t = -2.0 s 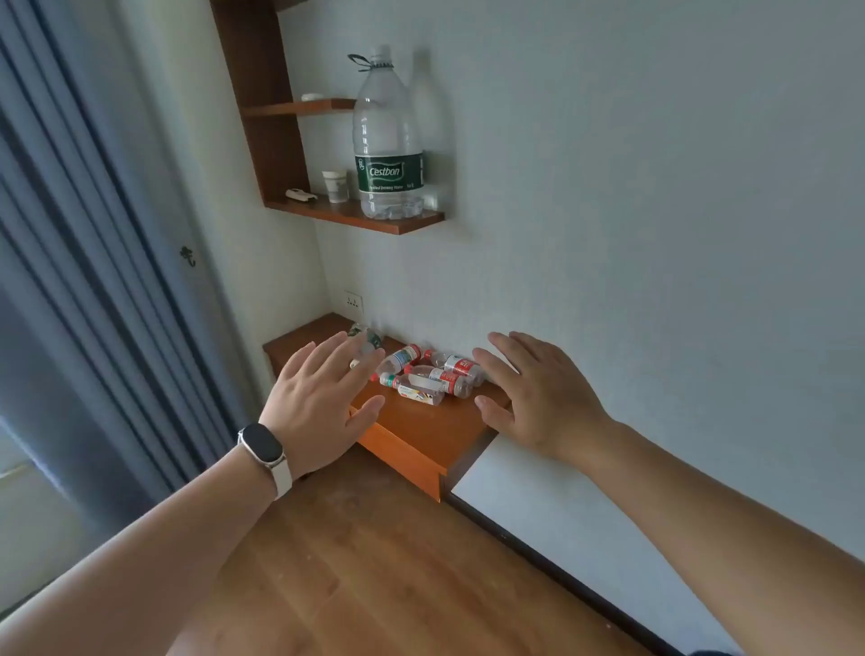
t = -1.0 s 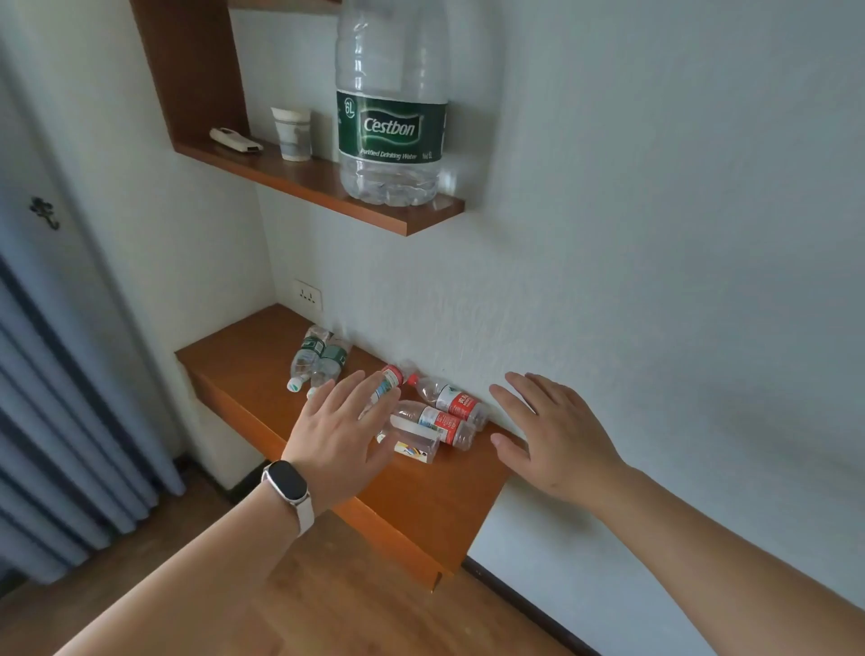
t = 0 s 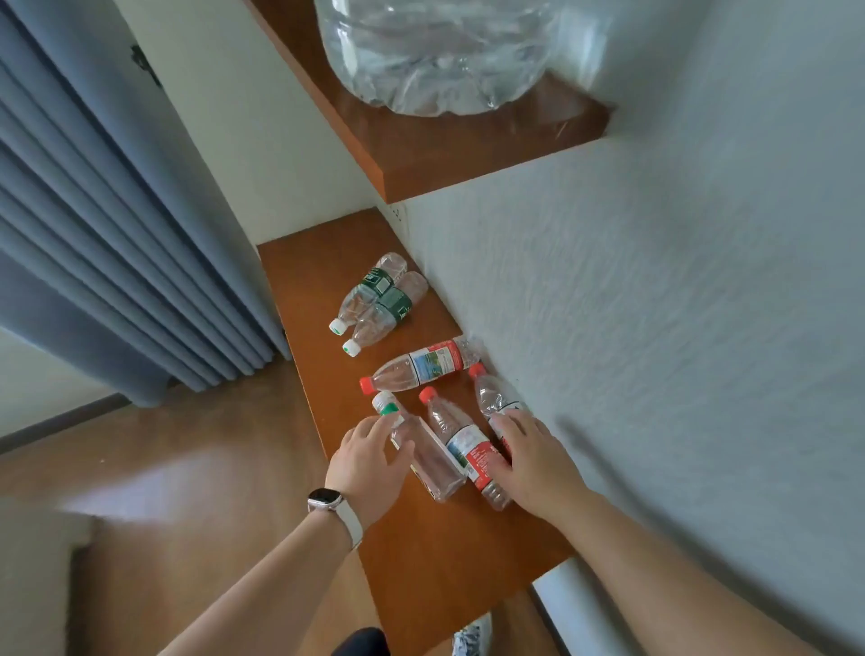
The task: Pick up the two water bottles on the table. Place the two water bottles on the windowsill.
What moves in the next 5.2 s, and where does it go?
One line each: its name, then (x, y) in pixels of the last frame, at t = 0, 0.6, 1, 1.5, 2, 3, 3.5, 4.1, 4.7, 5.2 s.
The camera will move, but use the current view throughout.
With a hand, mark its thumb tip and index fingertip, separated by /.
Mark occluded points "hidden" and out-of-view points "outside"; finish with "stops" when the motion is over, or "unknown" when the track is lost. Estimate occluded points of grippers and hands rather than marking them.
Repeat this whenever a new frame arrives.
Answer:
square clear bottle with white cap: (422, 450) (415, 446) (417, 455) (394, 445) (316, 443) outside outside outside outside outside
red-capped water bottle with red label: (464, 445) (459, 444) (457, 446) (459, 429) (407, 422) outside outside outside outside outside
left hand: (409, 433)/(397, 408) (436, 436)/(405, 447) (435, 450)/(410, 452) (411, 445)/(390, 439) (340, 449)/(315, 439) outside outside outside outside outside
right hand: (483, 449)/(494, 412) (455, 464)/(471, 419) (448, 466)/(473, 433) (449, 449)/(465, 424) (397, 446)/(409, 414) outside outside outside outside outside

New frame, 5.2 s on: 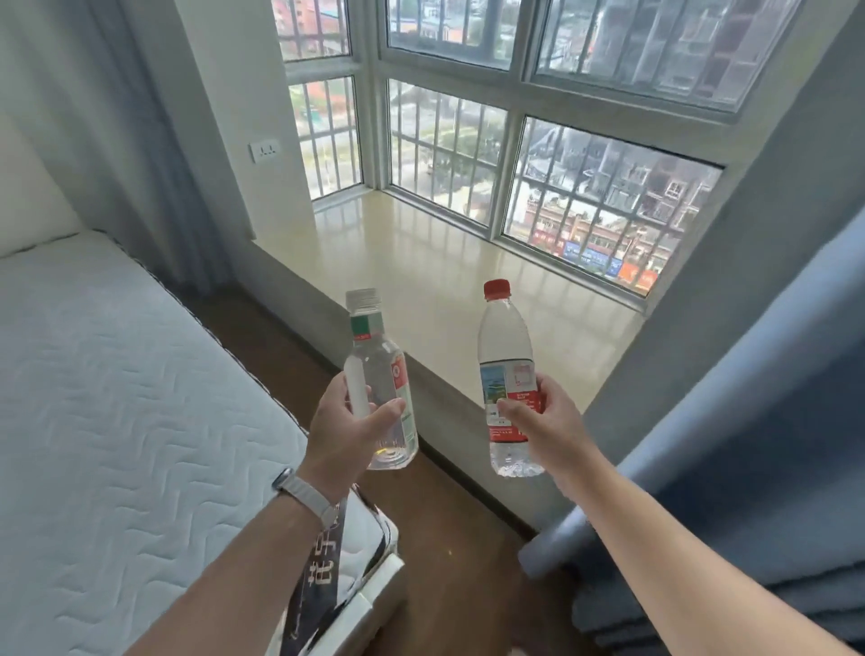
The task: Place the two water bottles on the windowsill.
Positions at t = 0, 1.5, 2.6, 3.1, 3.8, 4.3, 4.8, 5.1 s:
square clear bottle with white cap: (380, 383) (357, 163) (246, 125) (271, 95) (294, 98) (297, 113) (312, 162) (314, 181)
red-capped water bottle with red label: (510, 381) (418, 178) (301, 137) (311, 116) (327, 107) (318, 116) (329, 166) (330, 185)
left hand: (402, 399)/(380, 380) (355, 206)/(339, 198) (262, 167)/(249, 162) (281, 134)/(272, 135) (304, 126)/(302, 132) (308, 140)/(310, 143) (319, 196)/(318, 184) (321, 212)/(321, 201)
right hand: (498, 404)/(507, 378) (415, 201)/(414, 196) (306, 161)/(306, 158) (315, 141)/(316, 137) (333, 136)/(339, 136) (328, 152)/(336, 146) (333, 199)/(342, 193) (332, 216)/(343, 213)

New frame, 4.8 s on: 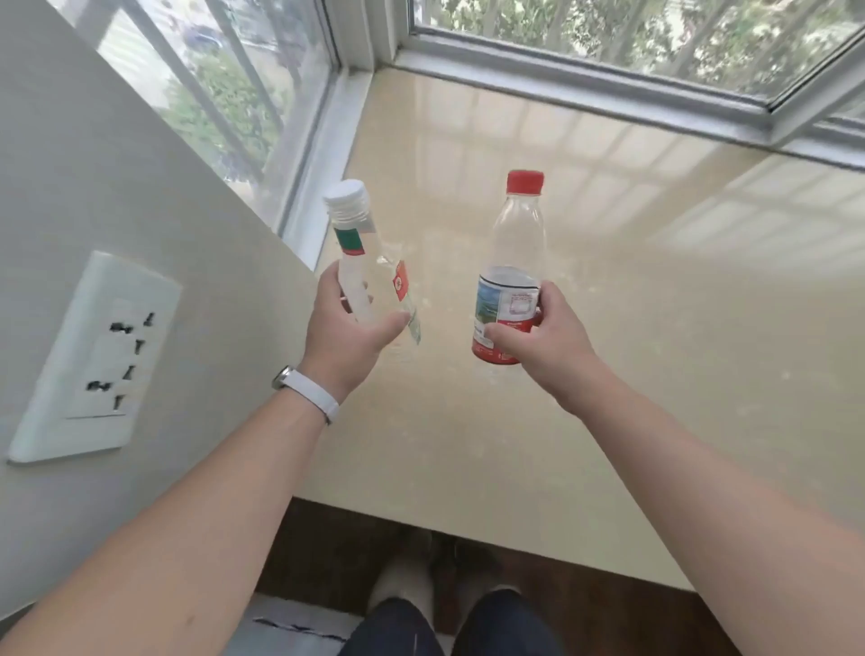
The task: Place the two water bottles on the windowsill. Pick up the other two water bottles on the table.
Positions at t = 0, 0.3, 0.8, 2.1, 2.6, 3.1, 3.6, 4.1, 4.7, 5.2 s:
square clear bottle with white cap: (374, 271) (372, 287) (379, 284) (393, 280) (395, 278) (399, 276) (399, 276) (399, 276) hidden hidden
red-capped water bottle with red label: (510, 281) (472, 301) (446, 290) (449, 286) (449, 286) (455, 296) (455, 296) (455, 296) hidden hidden
left hand: (404, 317)/(370, 270) (396, 322)/(364, 279) (402, 303)/(361, 274) (391, 314)/(388, 272) (386, 315)/(386, 276) (366, 360)/(362, 320) (465, 367)/(464, 301) outside unknown
right hand: (491, 332)/(506, 294) (464, 342)/(481, 308) (432, 313)/(459, 274) (427, 323)/(455, 287) (429, 325)/(457, 289) (484, 345)/(498, 306) (631, 403)/(660, 330) outside unknown

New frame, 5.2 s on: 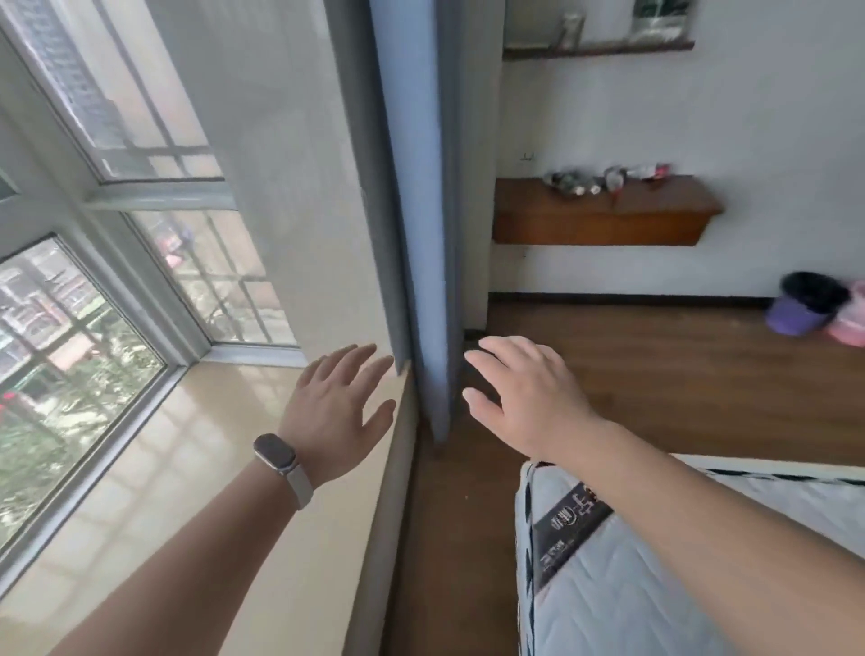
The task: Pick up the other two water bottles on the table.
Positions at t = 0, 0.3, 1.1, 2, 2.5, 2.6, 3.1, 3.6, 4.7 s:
left hand: (387, 403)/(382, 366) (442, 351)/(440, 328) (466, 226)/(471, 218) (552, 167)/(553, 164) (589, 160)/(591, 156) (597, 158)/(597, 158) (596, 138)/(598, 139) (601, 128)/(601, 130) (689, 126)/(690, 115)
right hand: (472, 393)/(480, 368) (516, 351)/(523, 336) (511, 231)/(526, 226) (583, 175)/(591, 173) (620, 165)/(630, 159) (623, 168)/(633, 163) (621, 140)/(630, 140) (631, 119)/(638, 126) (723, 116)/(725, 112)

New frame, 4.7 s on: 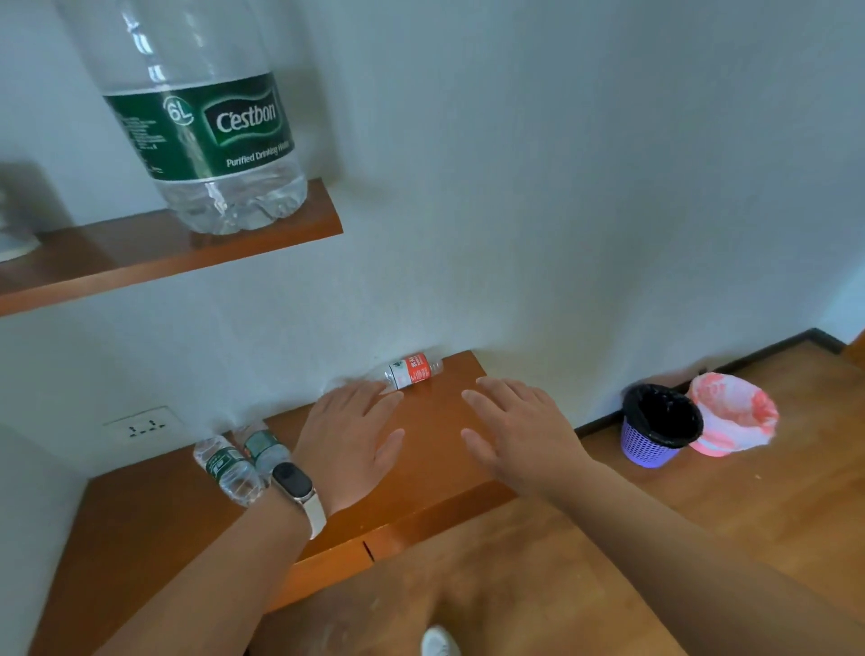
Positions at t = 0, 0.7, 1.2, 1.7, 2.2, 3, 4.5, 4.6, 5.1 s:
red-capped water bottle with red label: (341, 434) (341, 434) (341, 434) (341, 434) (352, 428) (376, 429) (386, 417) (382, 414) (391, 382)
red-capped water bottle with red label: (404, 372) (404, 372) (404, 372) (404, 372) (395, 385) (406, 380) (439, 358) (439, 358) (436, 340)
left hand: (395, 437)/(389, 402) (361, 379)/(355, 360) (344, 398)/(337, 389) (355, 418)/(325, 408) (368, 429)/(330, 416) (384, 417)/(349, 412) (393, 429)/(388, 413) (394, 419)/(386, 403) (407, 377)/(391, 369)
right hand: (461, 427)/(463, 390) (409, 354)/(408, 335) (404, 362)/(400, 350) (411, 380)/(400, 362) (413, 395)/(404, 371) (415, 398)/(413, 372) (436, 372)/(443, 350) (434, 373)/(441, 351) (433, 355)/(437, 334)

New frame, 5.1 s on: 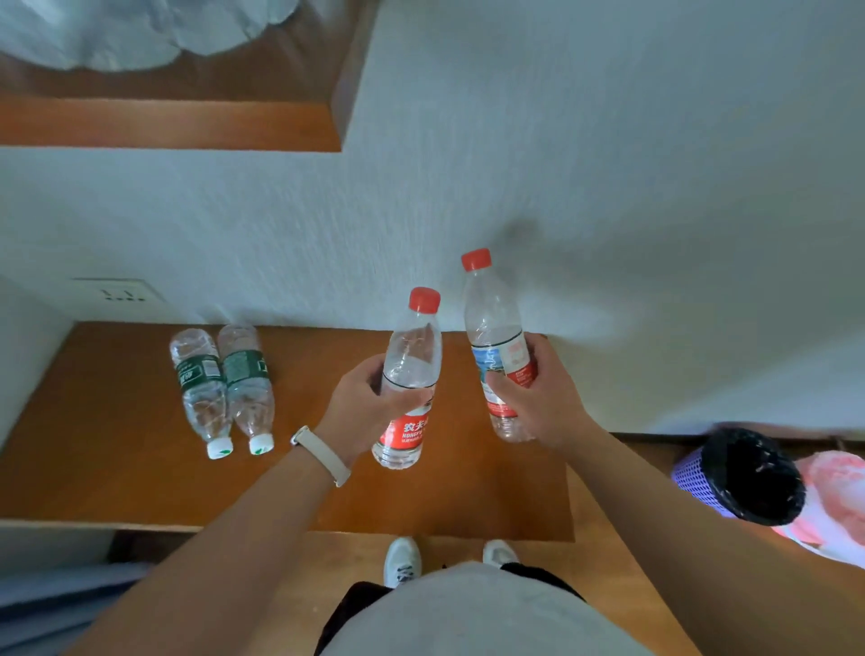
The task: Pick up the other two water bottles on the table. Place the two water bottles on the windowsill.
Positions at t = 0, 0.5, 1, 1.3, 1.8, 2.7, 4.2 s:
red-capped water bottle with red label: (408, 383) (410, 368) (295, 477) (166, 624) outside hidden hidden
red-capped water bottle with red label: (499, 346) (541, 326) (433, 398) (307, 504) outside hidden hidden
left hand: (431, 391)/(415, 362) (470, 371)/(431, 348) (357, 483)/(300, 473) outside unknown
right hand: (483, 374)/(505, 338) (525, 365)/(535, 319) (430, 439)/(421, 384) (313, 546)/(304, 473) outside unknown

